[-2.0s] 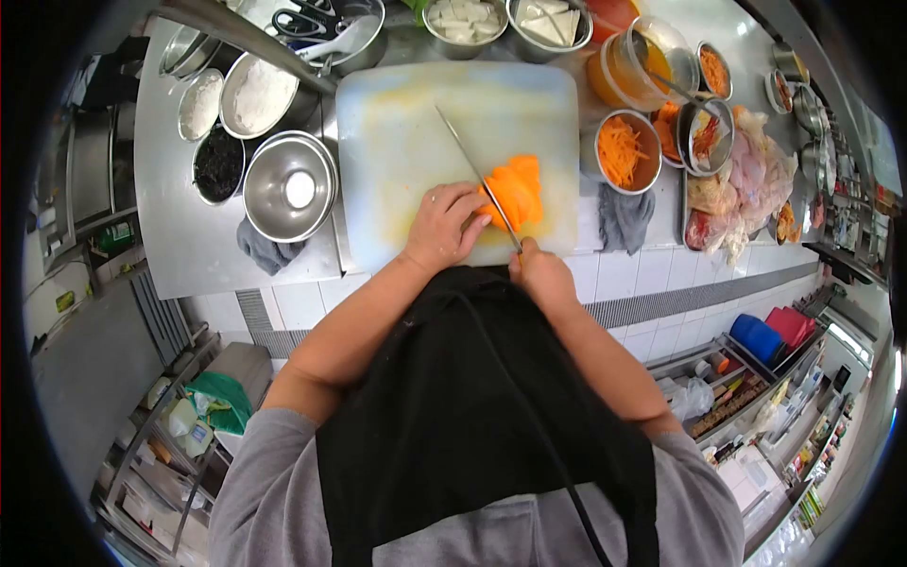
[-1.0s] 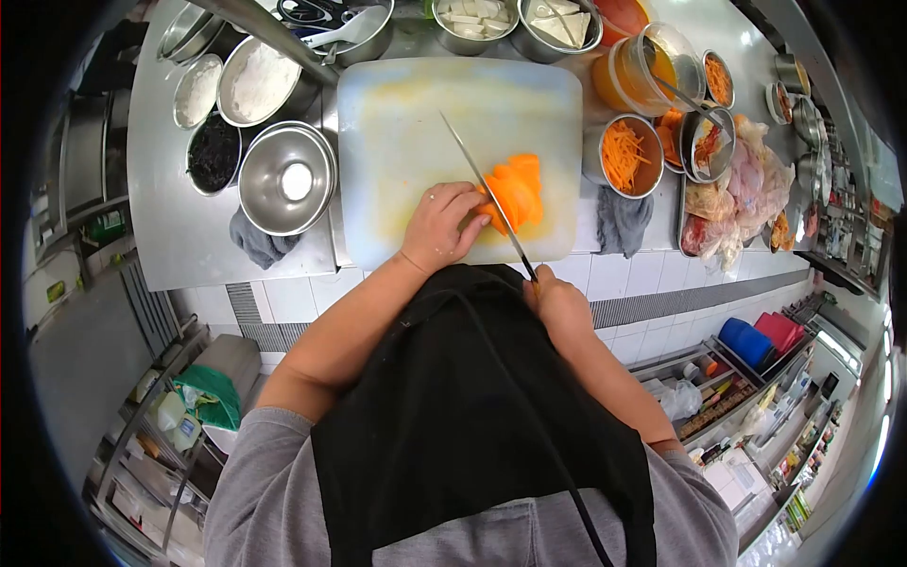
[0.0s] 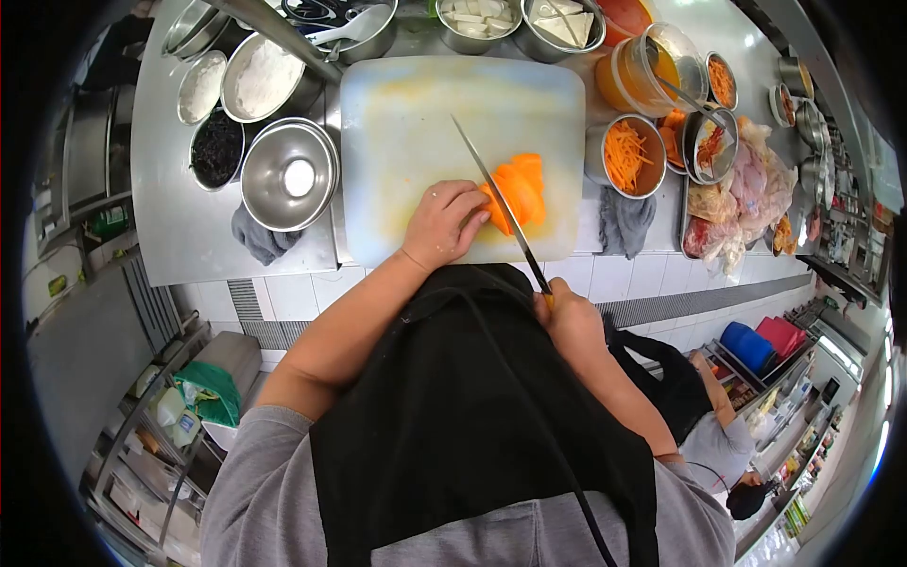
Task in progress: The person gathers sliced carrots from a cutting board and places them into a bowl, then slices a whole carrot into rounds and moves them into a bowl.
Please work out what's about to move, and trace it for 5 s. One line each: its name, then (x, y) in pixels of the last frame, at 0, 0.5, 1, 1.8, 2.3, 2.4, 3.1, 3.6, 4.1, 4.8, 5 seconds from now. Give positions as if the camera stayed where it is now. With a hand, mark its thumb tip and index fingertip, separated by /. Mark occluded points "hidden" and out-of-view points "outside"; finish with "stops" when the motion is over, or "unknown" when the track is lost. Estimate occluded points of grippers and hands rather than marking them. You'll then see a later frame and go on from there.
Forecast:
long kitchen knife with yellow handle: (506, 215) (506, 220) (494, 200) (499, 202) (500, 206) (500, 207) (494, 196) (481, 173) (485, 184) (491, 176) (500, 208)
right hand: (536, 292)/(553, 295) (541, 296)/(558, 299) (527, 278)/(542, 279) (527, 279)/(544, 278) (528, 283)/(545, 286) (528, 285)/(546, 288) (521, 273)/(537, 277) (507, 247)/(522, 246) (513, 254)/(528, 255) (520, 256)/(535, 254) (533, 280)/(549, 282)

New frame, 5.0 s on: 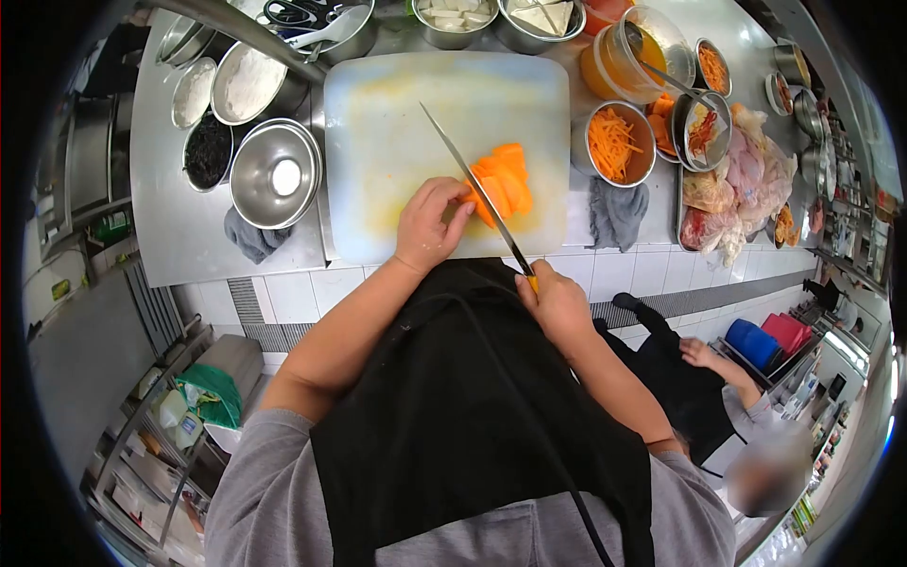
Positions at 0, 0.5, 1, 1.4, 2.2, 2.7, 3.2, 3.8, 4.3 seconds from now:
long kitchen knife with yellow handle: (483, 201) (485, 201) (486, 200) (473, 183) (466, 167) (468, 170) (464, 165) (476, 169) (483, 149)
right hand: (518, 273)/(536, 276) (519, 275)/(535, 280) (519, 276)/(536, 279) (502, 260)/(519, 261) (496, 244)/(511, 247) (498, 247)/(514, 250) (491, 235)/(507, 238) (501, 247)/(517, 250) (500, 233)/(513, 225)

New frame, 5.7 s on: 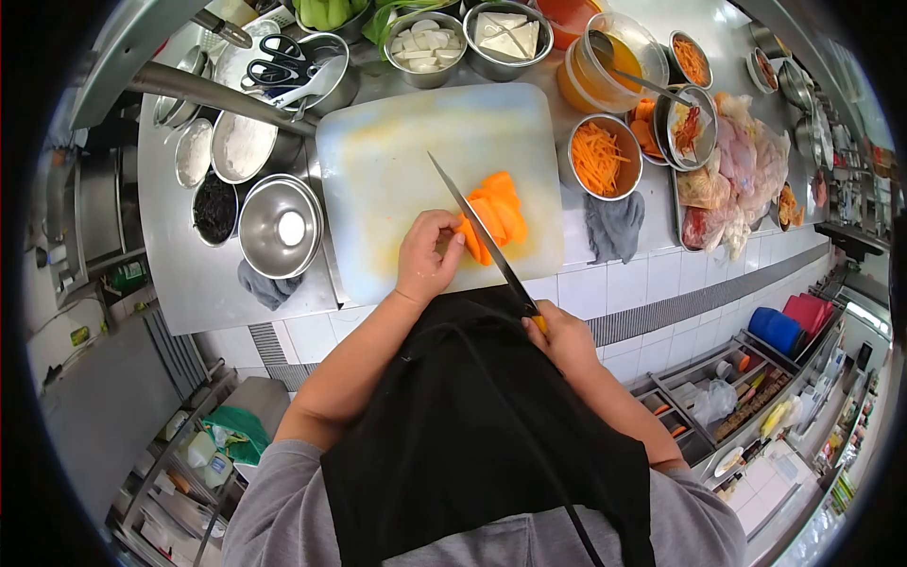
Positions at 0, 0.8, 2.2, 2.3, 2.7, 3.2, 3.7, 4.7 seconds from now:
long kitchen knife with yellow handle: (492, 249) (502, 248) (491, 254) (491, 255) (487, 255) (469, 226) stops
left hand: (458, 231)/(454, 221) (468, 240)/(469, 211) (463, 231)/(459, 218) stops
right hand: (526, 318)/(536, 307) (522, 324)/(534, 318) (522, 328)/(530, 315) (523, 329)/(532, 317) (519, 328)/(531, 326) (503, 302)/(515, 303) (497, 292)/(509, 293) (502, 297)/(516, 297)

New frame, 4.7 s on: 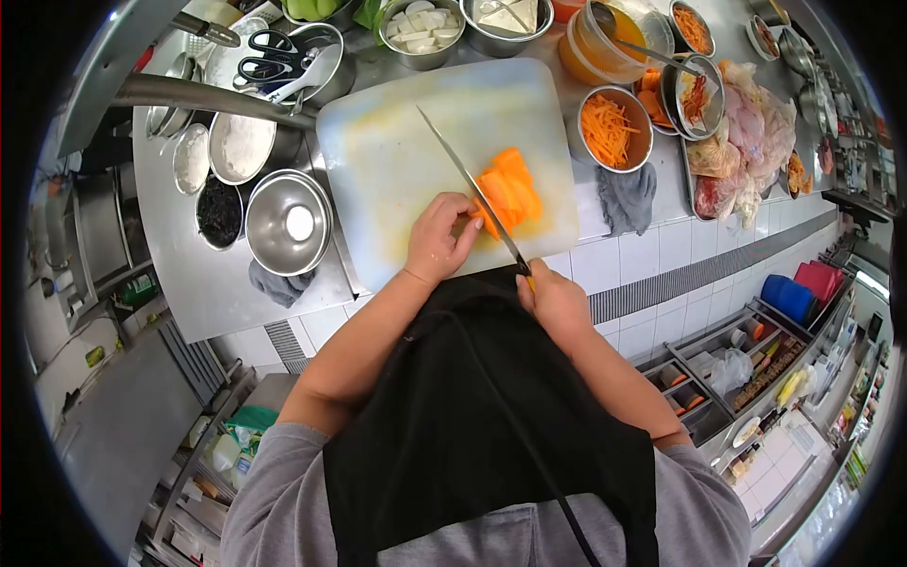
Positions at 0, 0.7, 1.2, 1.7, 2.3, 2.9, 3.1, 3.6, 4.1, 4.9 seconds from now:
long kitchen knife with yellow handle: (480, 200) (469, 189) (467, 181) (480, 201) (485, 207) (474, 193) (473, 191) (473, 188) (482, 201) (471, 187)
right hand: (520, 276)/(534, 275) (512, 260)/(524, 262) (506, 248)/(515, 246) (524, 275)/(539, 274) (532, 278)/(543, 278) (523, 261)/(535, 262) (519, 260)/(533, 256) (517, 254)/(531, 254) (532, 268)/(546, 267) (518, 254)/(530, 254)

